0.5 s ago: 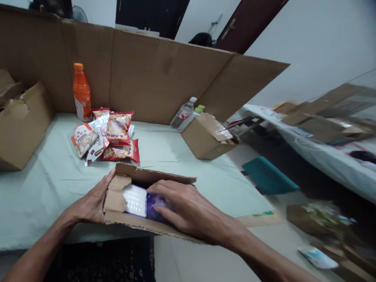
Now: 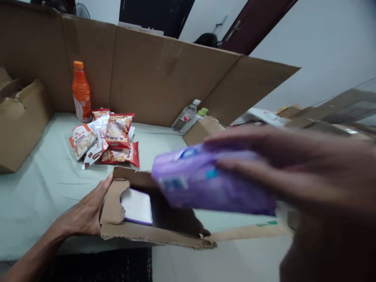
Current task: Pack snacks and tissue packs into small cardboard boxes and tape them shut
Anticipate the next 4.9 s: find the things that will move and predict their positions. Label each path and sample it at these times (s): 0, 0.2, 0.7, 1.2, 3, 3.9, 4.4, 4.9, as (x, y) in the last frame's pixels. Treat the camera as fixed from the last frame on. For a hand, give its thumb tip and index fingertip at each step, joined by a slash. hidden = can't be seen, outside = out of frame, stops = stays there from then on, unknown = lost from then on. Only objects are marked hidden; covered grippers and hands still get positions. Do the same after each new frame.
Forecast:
plain cardboard box with torn flaps: (154, 211) (150, 212) (153, 209) (153, 206) (33, 131) (53, 109) stops
cardboard box with clear tape: (203, 130) (203, 130) (203, 130) (203, 130) (203, 130) (203, 130) (221, 127) (277, 187)
purple tissue pack: (211, 180) (179, 130) (145, 130) stops
left hand: (116, 228)/(111, 173) (107, 226)/(104, 177) (112, 226)/(102, 173) (115, 225)/(104, 171) (43, 146)/outside (67, 127)/(63, 127) unknown
right hand: (210, 157)/(198, 144) (176, 118)/(175, 111) (144, 128)/(144, 112) (144, 132)/(144, 125) (165, 172)/(169, 167) (164, 173)/(161, 171) (222, 127)/(230, 127) (260, 198)/(259, 202)

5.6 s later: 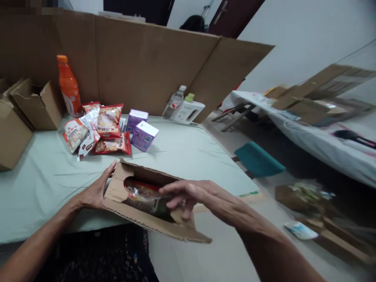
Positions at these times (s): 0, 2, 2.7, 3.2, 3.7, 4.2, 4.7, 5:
cardboard box with clear tape: (153, 201) (104, 169) (101, 176) (103, 173) (106, 174) (111, 192) (108, 183) (106, 181)
clear multicolored snack bag: (147, 199) (147, 199) (147, 199) (147, 199) (186, 126) (75, 168) (89, 185) (91, 178)
left hand: (119, 210)/(115, 160) (74, 196)/(71, 171) (62, 193)/(64, 186) (57, 197)/(66, 198) (59, 200)/(73, 201) (59, 200)/(66, 196) (59, 198)/(65, 192) (60, 196)/(54, 172)
right hand: (184, 189)/(162, 193) (122, 189)/(124, 178) (124, 188)/(119, 192) (144, 159)/(141, 146) (182, 145)/(187, 146) (112, 166)/(108, 175) (112, 186)/(104, 181) (131, 166)/(125, 166)

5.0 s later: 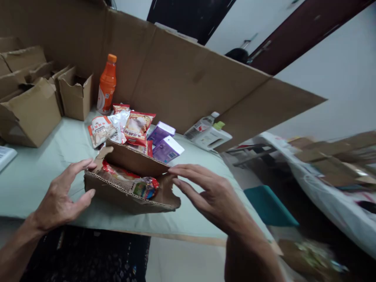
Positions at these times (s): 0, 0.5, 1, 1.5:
left hand: (92, 185)/(95, 161) (98, 180)/(103, 163) (103, 173)/(107, 154) (103, 172)/(114, 166)
right hand: (173, 177)/(162, 175) (171, 187)/(159, 182) (167, 184)/(157, 179) (142, 217)/(137, 177)

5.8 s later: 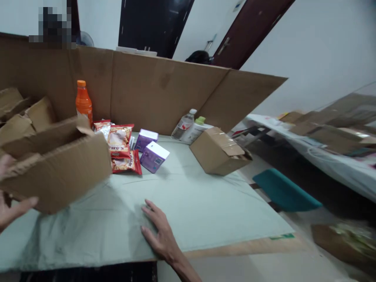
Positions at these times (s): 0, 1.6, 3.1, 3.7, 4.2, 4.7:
plain cardboard box with torn flaps: (59, 166) (118, 212) (100, 214) (124, 215) stops
purple tissue pack: (146, 140) (146, 140) (146, 140) (146, 140) (144, 142) (145, 157)
purple tissue pack: (154, 157) (154, 157) hidden (102, 216) (103, 216) (105, 215)
left hand: (86, 188)/(78, 149) (63, 242)/(80, 232) (74, 233)/(84, 237) (73, 236)/(86, 237) unknown
right hand: (144, 226)/(141, 210) (157, 204)/(143, 206) unknown

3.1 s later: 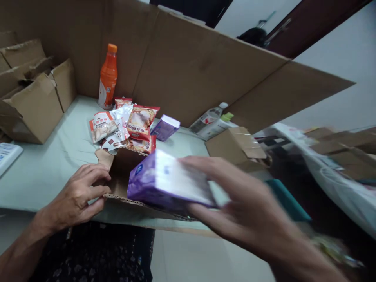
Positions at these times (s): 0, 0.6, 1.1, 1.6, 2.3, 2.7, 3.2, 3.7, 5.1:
plain cardboard box with torn flaps: (126, 180) (148, 184) (149, 184) (150, 183) (145, 185) (146, 186) (155, 188) (159, 192) hidden
purple tissue pack: (166, 128) (166, 128) (163, 124) (166, 138) (178, 188) (157, 187) (161, 187) (161, 187) hidden
purple tissue pack: hidden (128, 182) (129, 182) (131, 182) (128, 184) (127, 182) (139, 183) (139, 183) hidden

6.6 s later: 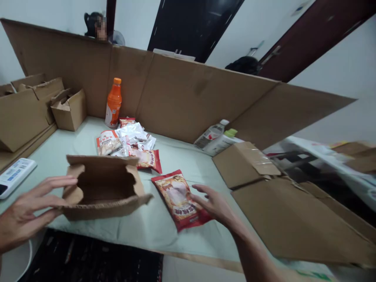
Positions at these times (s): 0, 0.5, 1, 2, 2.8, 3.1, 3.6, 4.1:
open brown cardboard box: (106, 186) (140, 205) (134, 194) (134, 209) (130, 202) (128, 205) (129, 205) (135, 197)
red snack bag: (145, 160) (145, 160) (145, 160) (197, 192) (132, 204) (134, 195) (140, 169) (136, 196)
left hand: (58, 202)/(72, 206) (94, 213)/(115, 207) (83, 207)/(95, 215) (94, 206)/(103, 212) (96, 207)/(104, 212) (95, 207)/(103, 211) (93, 205)/(104, 208) (92, 201)/(101, 204)
right hand: (185, 195)/(186, 193) (154, 227)/(144, 218) (164, 156)/(162, 155) (241, 185)/(259, 182) (132, 197)/(142, 202) unknown

